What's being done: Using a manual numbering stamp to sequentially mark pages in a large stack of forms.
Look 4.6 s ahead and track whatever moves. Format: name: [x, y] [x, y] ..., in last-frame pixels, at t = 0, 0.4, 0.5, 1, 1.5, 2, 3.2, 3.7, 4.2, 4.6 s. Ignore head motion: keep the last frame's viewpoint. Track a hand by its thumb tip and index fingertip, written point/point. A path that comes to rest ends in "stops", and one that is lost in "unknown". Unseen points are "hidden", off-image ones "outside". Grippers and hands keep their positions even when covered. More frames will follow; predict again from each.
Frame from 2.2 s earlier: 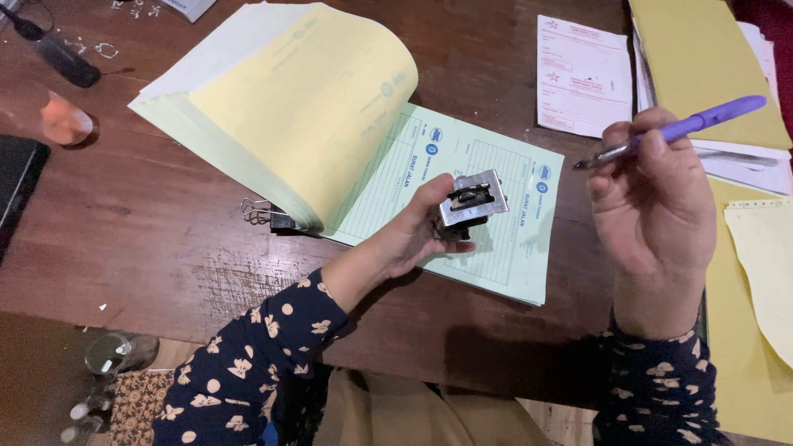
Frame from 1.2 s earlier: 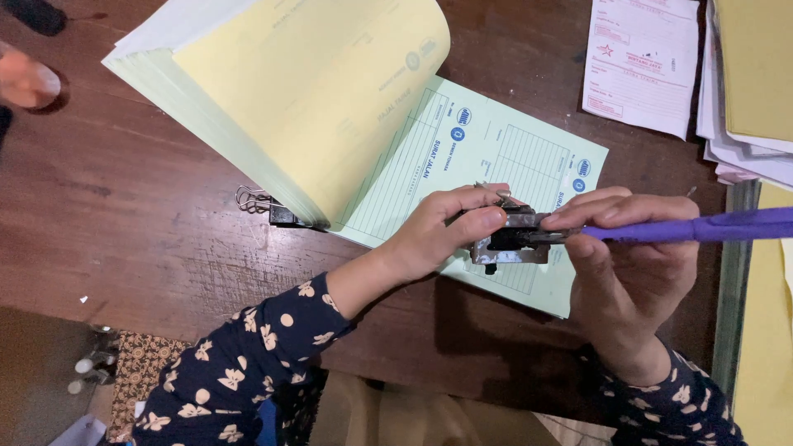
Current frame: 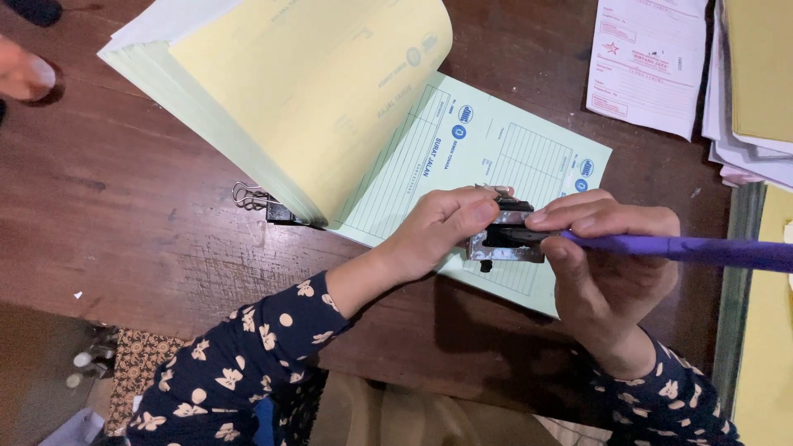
purple pen: [663, 247] [665, 253] [666, 257] [664, 248] [667, 278] [663, 251] [659, 259] [661, 244] [664, 256] [666, 251]
left hand: [495, 205]/[505, 233] [496, 207]/[487, 240] [497, 211]/[515, 230] [497, 208]/[481, 242] [497, 211]/[499, 241] [497, 208]/[478, 244] [498, 214]/[486, 242] [497, 211]/[469, 241] [500, 209]/[477, 244] [497, 212]/[476, 244]
right hand: [553, 237]/[593, 226] [557, 245]/[592, 231] [552, 242]/[596, 238] [561, 241]/[596, 228] [547, 247]/[590, 242] [559, 244]/[591, 230] [553, 245]/[595, 237] [559, 243]/[593, 229] stops

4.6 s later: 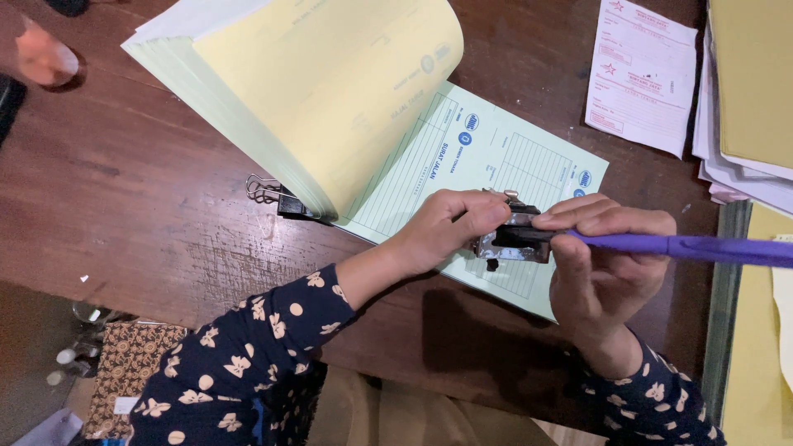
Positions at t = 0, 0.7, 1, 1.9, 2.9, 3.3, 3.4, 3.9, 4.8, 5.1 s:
purple pen: [664, 245] [659, 252] [658, 256] [654, 255] [655, 260] [654, 245] [654, 244] [653, 264] [645, 282] [641, 280]
left hand: [504, 209]/[481, 241] [505, 216]/[522, 218] [507, 216]/[522, 219] [507, 212]/[483, 243] [508, 208]/[471, 238] [507, 206]/[483, 241] [507, 207]/[487, 242] [505, 206]/[472, 237] [502, 217]/[529, 216] [493, 213]/[526, 212]
right hand: [565, 237]/[594, 226] [560, 243]/[594, 234] [561, 242]/[600, 235] [557, 238]/[595, 232] [554, 238]/[595, 235] [571, 236]/[602, 228] [568, 234]/[597, 226] [556, 243]/[591, 239] [556, 256]/[593, 256] [551, 256]/[588, 253]

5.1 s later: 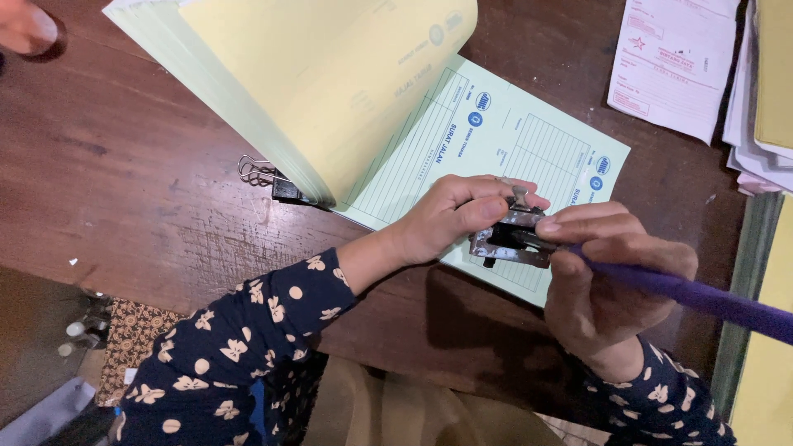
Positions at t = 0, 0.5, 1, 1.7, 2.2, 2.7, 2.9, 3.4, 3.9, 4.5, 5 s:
metal numbering stamp: [512, 232] [509, 228] [510, 226] [480, 181] [489, 175] [652, 172] [709, 184] [689, 177] [693, 176] [756, 195] outside
purple pen: [669, 286] [660, 272] [659, 274] [725, 101] stops
clipped stack of multicolored forms: [394, 126] [394, 126] [394, 126] [394, 126] [394, 126] [394, 126] [394, 126] [394, 126] [394, 126] [401, 143] [402, 145]
left hand: [504, 204]/[539, 203] [503, 199]/[537, 199] [504, 196]/[536, 202] [444, 137]/[522, 152] [394, 103]/[518, 110] [205, 44]/outside outside [136, 85]/[143, 68] [357, 121]/[262, 84] [361, 122]/[254, 47] [385, 133]/[336, 71]
right hand: [567, 255]/[610, 253] [557, 242]/[599, 243] [556, 245]/[600, 246] [723, 136]/[792, 127] [510, 241]/[542, 169] [752, 92]/[724, 106] outside [714, 125]/[762, 129] [740, 116]/[753, 130] outside outside

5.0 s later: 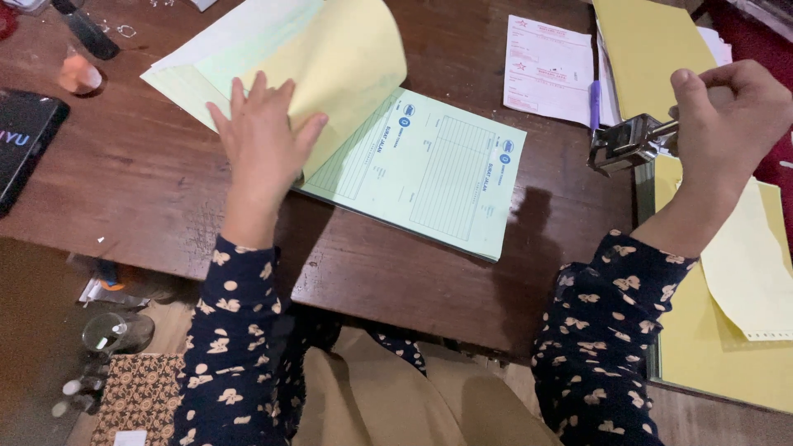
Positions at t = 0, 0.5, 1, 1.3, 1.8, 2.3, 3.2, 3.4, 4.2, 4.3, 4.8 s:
metal numbering stamp: [634, 142] [625, 147] [619, 145] [548, 141] [539, 129] [507, 142] [518, 128] [500, 141] [529, 123] [572, 112] [557, 144]
left hand: [327, 115]/[291, 80] [445, 238]/[475, 198] [460, 210]/[445, 206] [299, 66]/[236, 24] [480, 259]/[466, 242] [499, 240]/[489, 221] [504, 250]/[490, 227] [502, 250]/[487, 229] [493, 225]/[496, 224] [492, 220]/[493, 221] [491, 223]/[481, 145]
right hand: [682, 76]/[692, 88] [670, 76]/[683, 92] [658, 76]/[673, 92] [561, 68]/[574, 86] [576, 43]/[587, 79] [508, 78]/[534, 88] [547, 50]/[560, 86] [519, 68]/[532, 95] [571, 45]/[570, 76] [649, 22]/[646, 70] [588, 72]/[596, 93]

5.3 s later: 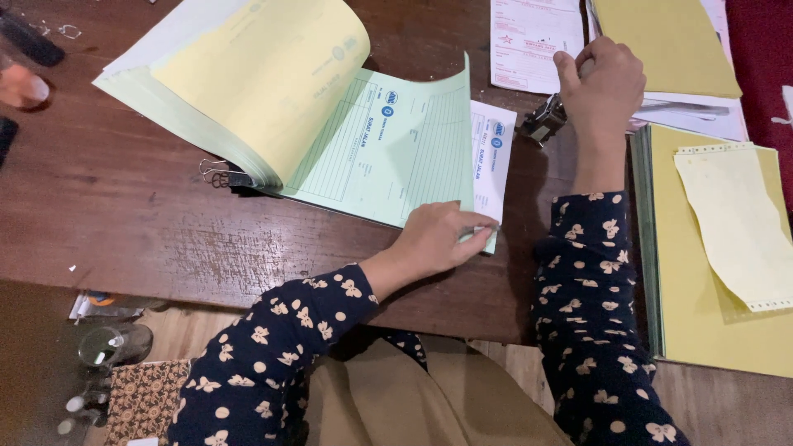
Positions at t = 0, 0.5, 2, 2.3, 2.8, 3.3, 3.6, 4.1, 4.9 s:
metal numbering stamp: [545, 119] [545, 118] [457, 171] [461, 183] [461, 185] [461, 180] [460, 177] [480, 114] [495, 127]
left hand: [488, 231]/[492, 227] [421, 170]/[405, 181] [421, 170]/[446, 129] [427, 181]/[447, 119] [430, 183]/[453, 128] [435, 180]/[457, 135] [433, 182]/[451, 143] [422, 150]/[477, 176] [495, 230]/[483, 228]
right hand: [559, 55]/[582, 69] [552, 58]/[591, 61] [454, 170]/[445, 176] [449, 160]/[440, 167] [448, 163]/[438, 171] [446, 163]/[438, 174] [447, 162]/[439, 174] [483, 83]/[530, 68] [511, 39]/[532, 78]

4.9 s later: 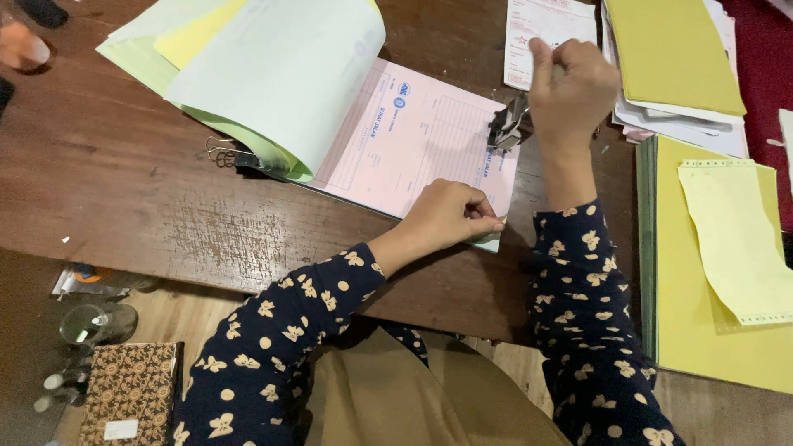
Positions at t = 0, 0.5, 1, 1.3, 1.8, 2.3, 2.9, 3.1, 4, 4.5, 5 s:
metal numbering stamp: [511, 125] [501, 126] [582, 99] [501, 125] [498, 127] [559, 106] [502, 125] [504, 124] [530, 108] [457, 162] [458, 181]
left hand: [504, 228]/[492, 226] [503, 225]/[497, 221] [504, 224]/[471, 223] [468, 204]/[489, 154] [490, 224]/[490, 213] [479, 217]/[470, 219] [460, 215]/[437, 217] [454, 209]/[434, 216] [442, 207]/[481, 200] [382, 139]/[472, 134] [410, 164]/[446, 160]
right hand: [535, 37]/[552, 78] [520, 44]/[535, 76] outside/[671, 55] [528, 37]/[539, 72] [526, 46]/[532, 77] [629, 12]/[625, 67] [532, 41]/[541, 76] [536, 38]/[542, 80] [673, 52]/[631, 84] [492, 208]/[499, 189] [483, 231]/[496, 211]

